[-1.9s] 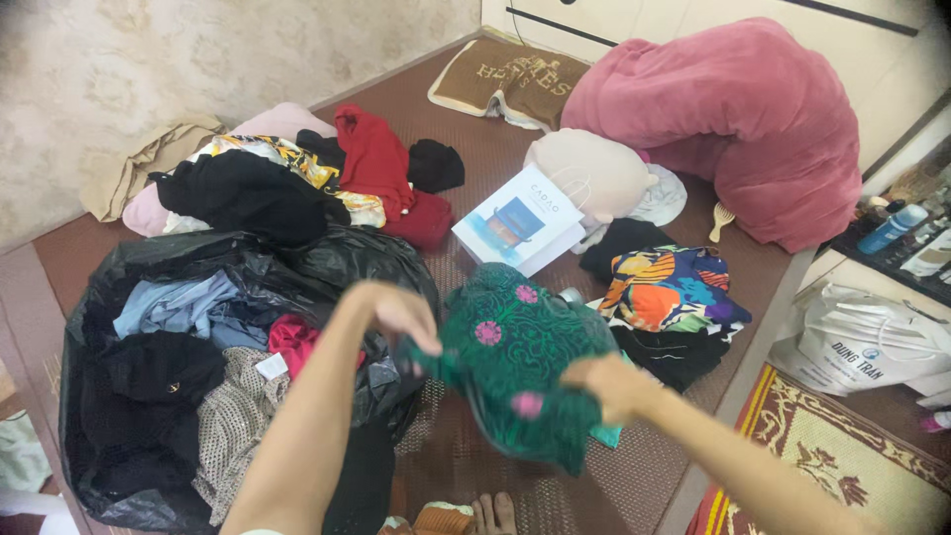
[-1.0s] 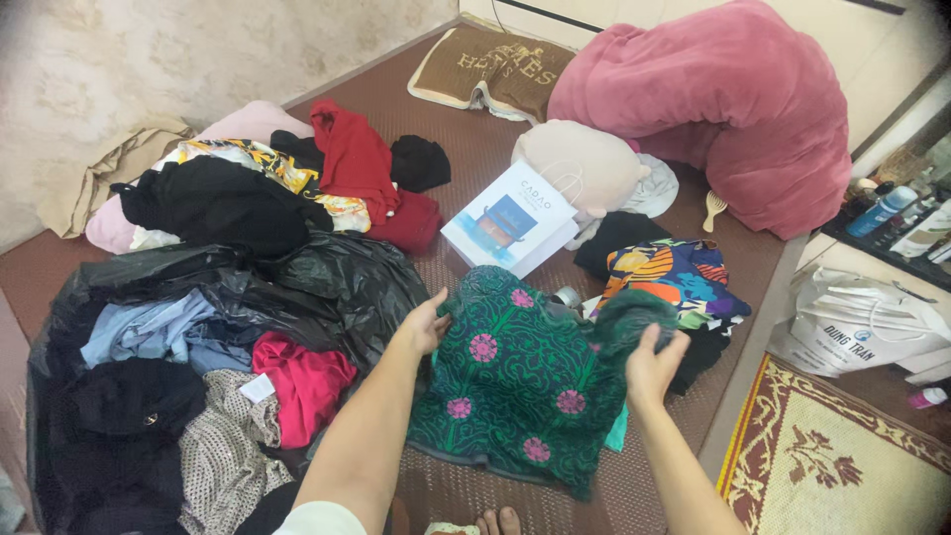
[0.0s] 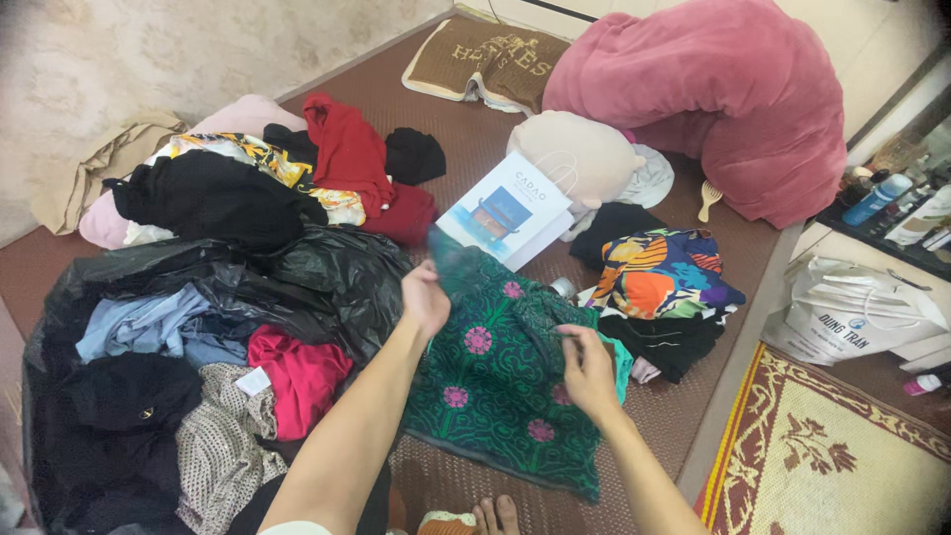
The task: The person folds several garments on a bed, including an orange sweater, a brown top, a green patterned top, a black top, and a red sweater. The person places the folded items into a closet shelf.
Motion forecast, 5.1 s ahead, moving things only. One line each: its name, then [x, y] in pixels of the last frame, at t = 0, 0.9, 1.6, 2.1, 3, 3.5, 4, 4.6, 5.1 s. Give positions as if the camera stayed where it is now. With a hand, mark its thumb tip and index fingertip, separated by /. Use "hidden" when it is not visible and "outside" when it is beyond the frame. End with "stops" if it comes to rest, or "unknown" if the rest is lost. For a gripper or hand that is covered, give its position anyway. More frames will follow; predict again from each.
green patterned top with pink flowers: [508, 372] [516, 370] [525, 318] [520, 366] [525, 355] [524, 357] [538, 322] [523, 310] [511, 308]
stack of folded clothes (turquoise, brown, beige, black): [618, 369] [618, 369] [618, 369] [618, 369] [618, 369] [618, 369] [618, 369] [618, 369] [533, 356]
left hand: [437, 272]/[444, 264] [505, 297]/[492, 289] [476, 253]/[475, 219] [447, 328]/[467, 330] [463, 335]/[461, 334] [477, 342]/[478, 300] [487, 282]/[500, 264] [481, 324]/[481, 296] [448, 354]/[462, 368]
right hand: [562, 342]/[561, 329] [560, 324]/[563, 305] [585, 273]/[594, 268] [568, 325]/[568, 339] [574, 362]/[556, 337] [553, 356]/[553, 318] [591, 318]/[573, 286] [549, 350]/[537, 315] [520, 340]/[512, 298]

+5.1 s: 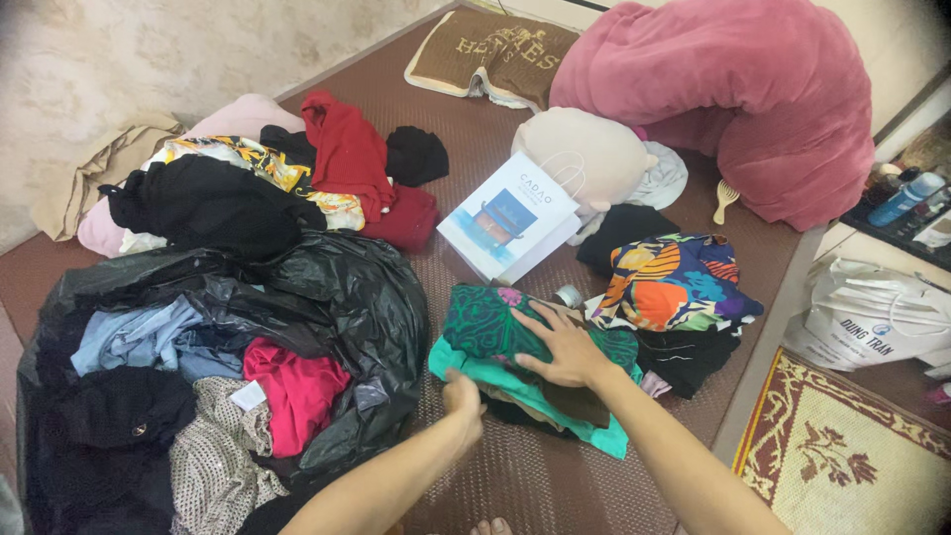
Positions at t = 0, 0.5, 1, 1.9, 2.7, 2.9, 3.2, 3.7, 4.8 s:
green patterned top with pink flowers: [513, 324] [532, 307] [564, 277] [829, 36] hidden hidden hidden hidden hidden
stack of folded clothes (turquoise, brown, beige, black): [532, 389] [533, 363] [545, 351] hidden hidden hidden hidden hidden hidden
left hand: [449, 366]/[464, 379] [440, 360]/[489, 354] [502, 346]/[540, 349] [695, 208]/[795, 208] unknown
right hand: [521, 358]/[514, 313] [550, 322]/[544, 300] [574, 329]/[577, 311] outside unknown

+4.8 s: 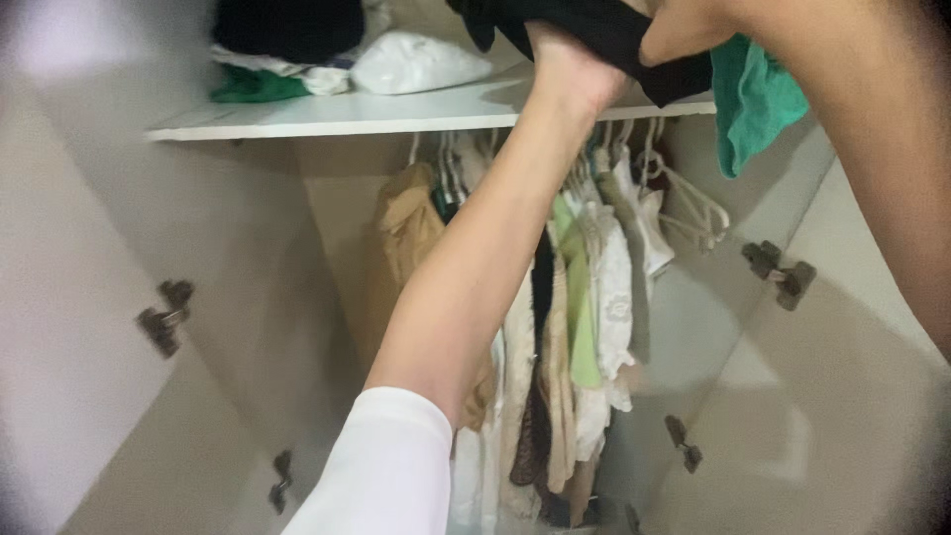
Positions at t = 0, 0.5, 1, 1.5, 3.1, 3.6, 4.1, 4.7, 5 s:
green patterned top with pink flowers: hidden [867, 3] [839, 22] outside [685, 14] hidden hidden hidden hidden
stack of folded clothes (turquoise, brown, beige, black): [654, 45] [690, 64] [693, 88] [669, 84] [603, 54] hidden hidden hidden hidden
left hand: outside outside/[671, 1] [644, 28]/[649, 49] outside/[593, 22] [530, 65]/[501, 29] [498, 152]/[465, 109] [480, 405]/[450, 350] outside outside

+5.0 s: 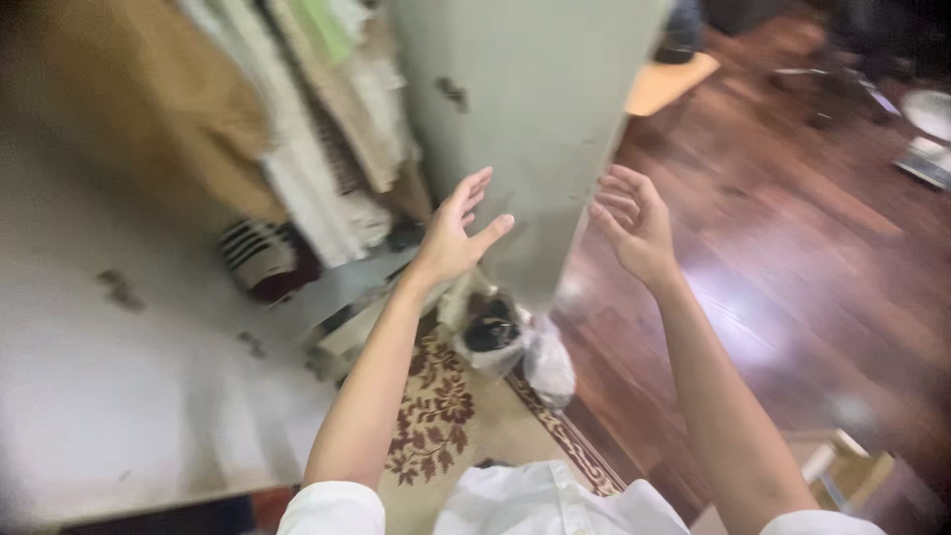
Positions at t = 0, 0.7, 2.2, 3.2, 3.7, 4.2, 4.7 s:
left hand: [512, 221]/[488, 167] [831, 322]/[870, 275] outside outside outside outside unknown
right hand: [597, 207]/[615, 168] outside outside outside outside outside outside

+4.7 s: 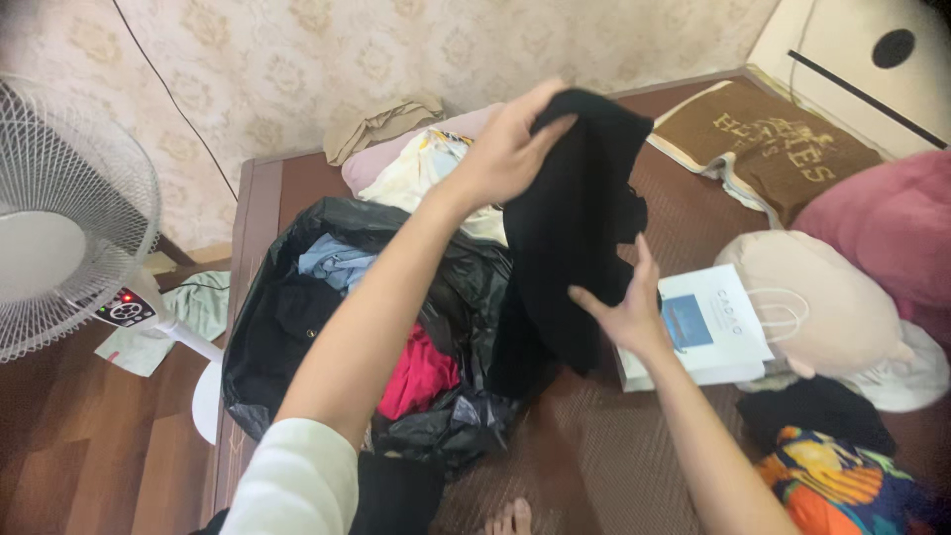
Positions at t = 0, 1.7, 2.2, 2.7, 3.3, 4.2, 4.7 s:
black knit top: [572, 230] [696, 339] [806, 371] [551, 481] [556, 482] [581, 444] [597, 426]
left hand: [570, 120]/[581, 102] [520, 36]/[525, 13] [511, 46]/[568, 51] [422, 402]/[422, 393] [566, 409]/[566, 378] [560, 304]/[569, 280] [600, 257]/[609, 241]
right hand: [576, 291]/[641, 236] [950, 374]/outside outside outside [589, 505]/[633, 480] [698, 411]/[714, 376] [742, 356]/[794, 348]

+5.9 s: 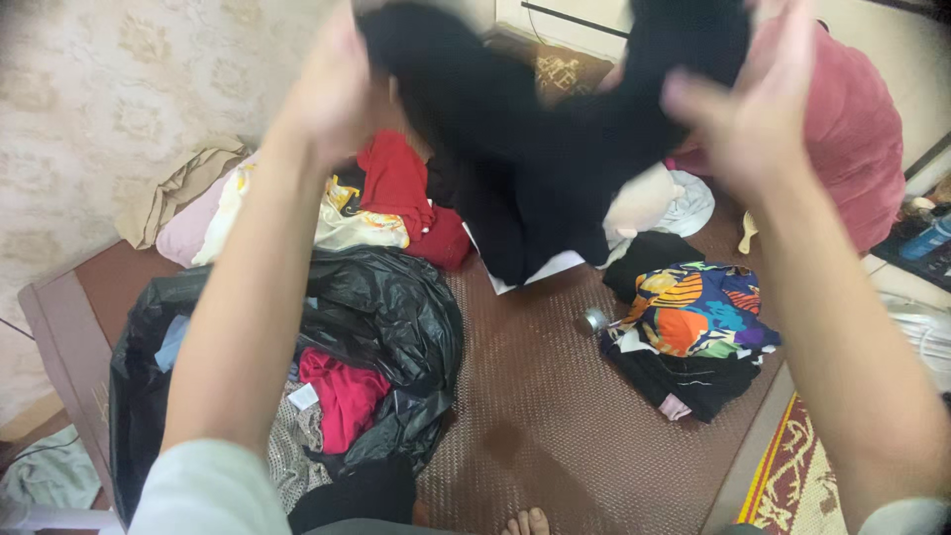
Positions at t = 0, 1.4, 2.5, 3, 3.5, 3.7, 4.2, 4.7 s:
black knit top: [542, 141] [530, 407] [544, 394] [546, 395] [548, 397] [542, 393] [528, 396] [526, 401]
left hand: [381, 77]/[394, 72] [489, 382]/[472, 393] [484, 334]/[454, 322] [480, 315]/[475, 314] [490, 317]/[476, 330] [473, 304]/[458, 312] [452, 286]/[473, 286] [469, 306]/[481, 303]
right hand: [666, 89]/outside [589, 353]/[604, 356] [697, 314]/[715, 313] [701, 313]/[714, 305] [696, 309]/[706, 301] [710, 310]/[716, 304] [551, 357]/[558, 321] [554, 407]/[553, 363]

